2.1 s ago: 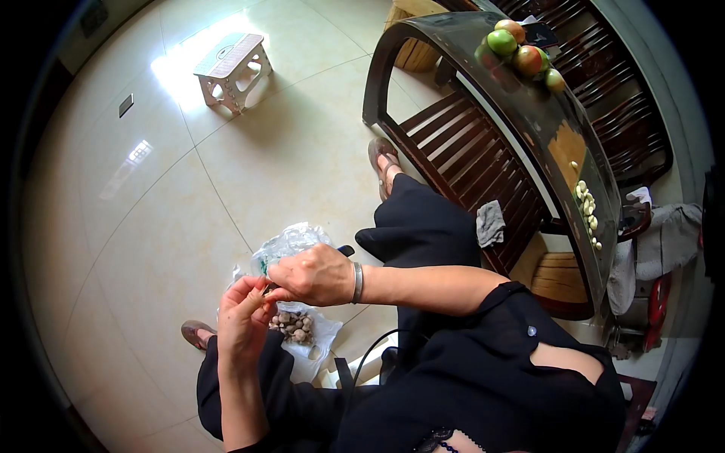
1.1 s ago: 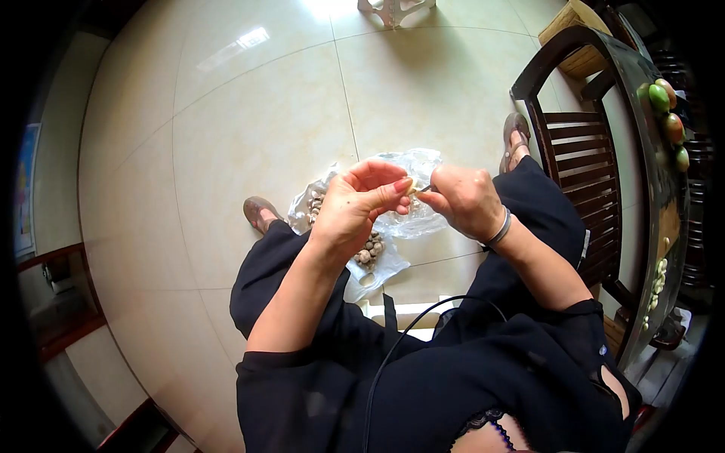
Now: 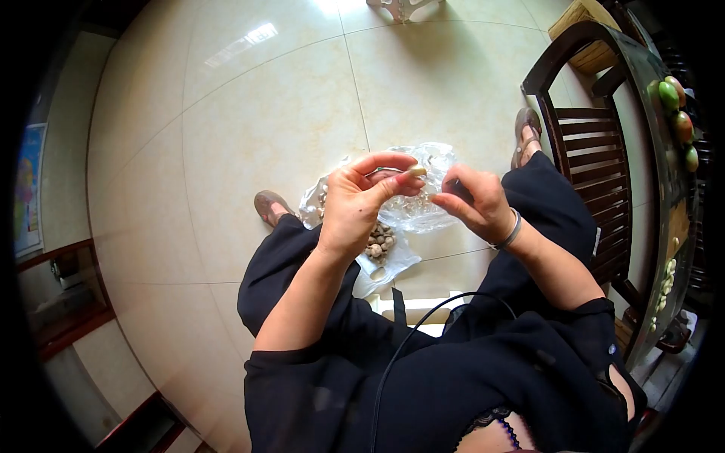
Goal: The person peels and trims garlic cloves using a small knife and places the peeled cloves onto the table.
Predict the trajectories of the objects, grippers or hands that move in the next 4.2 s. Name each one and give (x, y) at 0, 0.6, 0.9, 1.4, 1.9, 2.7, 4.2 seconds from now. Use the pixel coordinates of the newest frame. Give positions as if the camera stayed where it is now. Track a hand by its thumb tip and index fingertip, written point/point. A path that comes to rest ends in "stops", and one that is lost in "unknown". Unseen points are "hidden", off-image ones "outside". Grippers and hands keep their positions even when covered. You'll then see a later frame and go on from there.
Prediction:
garlic clove: (418, 171) (428, 181) (414, 178) (425, 189) (427, 192) (427, 199) (428, 191)
small dark-handled knife: (452, 187) (459, 198) (445, 174) (442, 187) (438, 188) (437, 194) (440, 188)
left hand: (406, 176)/(411, 159) (425, 195)/(430, 173) (419, 186)/(419, 173) (422, 198)/(423, 187) (424, 201)/(426, 187) (420, 205)/(424, 196) (418, 202)/(427, 189)
right hand: (432, 203)/(446, 187) (443, 183)/(434, 187) (440, 187)/(431, 180) (434, 201)/(441, 188) (432, 205)/(441, 193) (429, 210)/(445, 197) (430, 200)/(453, 190)

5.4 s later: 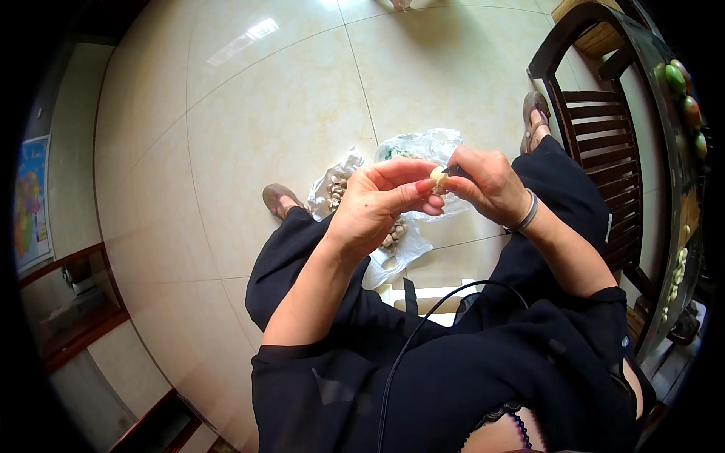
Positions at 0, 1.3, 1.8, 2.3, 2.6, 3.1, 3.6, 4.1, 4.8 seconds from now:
garlic clove: (438, 177) (430, 181) (426, 171) (433, 170) (434, 170) (422, 162) (424, 162) (418, 164) (420, 168)
small dark-handled knife: (454, 171) (446, 186) (464, 175) (464, 170) (471, 169) (462, 161) (448, 173) (449, 171) (464, 167)
left hand: (423, 183)/(436, 166) (419, 177)/(431, 174) (412, 170)/(423, 166) (424, 171)/(428, 167) (421, 169)/(430, 165) (409, 164)/(417, 154) (408, 168)/(414, 151) (413, 174)/(410, 151) (416, 179)/(417, 158)
right hand: (443, 187)/(460, 173) (433, 199)/(457, 186) (437, 197)/(448, 173) (441, 177)/(448, 167) (444, 172)/(445, 169) (442, 163)/(451, 168) (429, 180)/(440, 176) (426, 186)/(438, 177) (440, 166)/(442, 173)

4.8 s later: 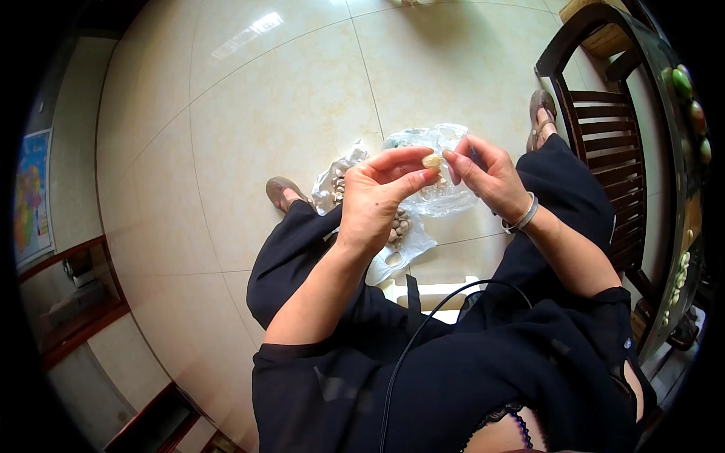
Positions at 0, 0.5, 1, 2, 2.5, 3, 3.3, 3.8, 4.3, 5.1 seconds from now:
garlic clove: (432, 162) (441, 167) (436, 163) (442, 168) (447, 176) (445, 178) (444, 179) (446, 177) (431, 163) (430, 165)
small dark-handled knife: (476, 162) (479, 171) (479, 174) (463, 162) (461, 170) (457, 171) (456, 173) (460, 177) (465, 179) (476, 170)
left hand: (427, 173)/(428, 152) (434, 180)/(437, 158) (434, 176)/(434, 155) (431, 172)/(446, 161) (438, 181)/(450, 172) (439, 186)/(449, 180) (437, 186)/(448, 181) (433, 180)/(448, 173) (424, 167)/(440, 156) (424, 165)/(434, 155)
right hand: (451, 160)/(452, 167) (446, 170)/(445, 169) (458, 161)/(442, 165) (453, 173)/(462, 161) (452, 185)/(468, 171) (455, 183)/(468, 178) (455, 185)/(465, 182) (448, 189)/(467, 180) (449, 194)/(469, 179) (450, 179)/(443, 170)

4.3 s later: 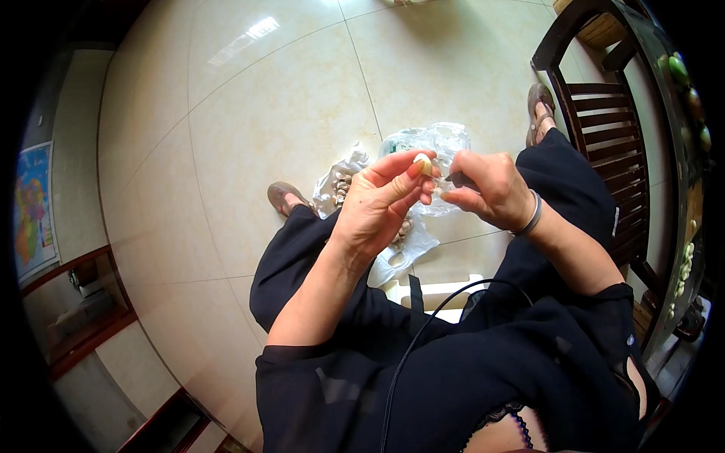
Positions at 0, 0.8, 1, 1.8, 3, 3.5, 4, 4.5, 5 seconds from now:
small dark-handled knife: (458, 179) (469, 169) (469, 165) (466, 154) (472, 162) stops
left hand: (415, 169)/(432, 157) (416, 167)/(426, 156) (418, 171)/(427, 160) (412, 162)/(418, 151) (420, 170)/(428, 163) (417, 168)/(424, 161) (418, 168)/(425, 159) (417, 166)/(424, 159) (423, 170)/(429, 162)
right hand: (442, 195)/(462, 179) (444, 179)/(437, 171) (439, 175)/(434, 171) (450, 164)/(446, 165) (448, 162)/(455, 176) (442, 173)/(440, 171) (446, 172)/(445, 172) (445, 175)/(442, 172) (447, 180)/(446, 179)

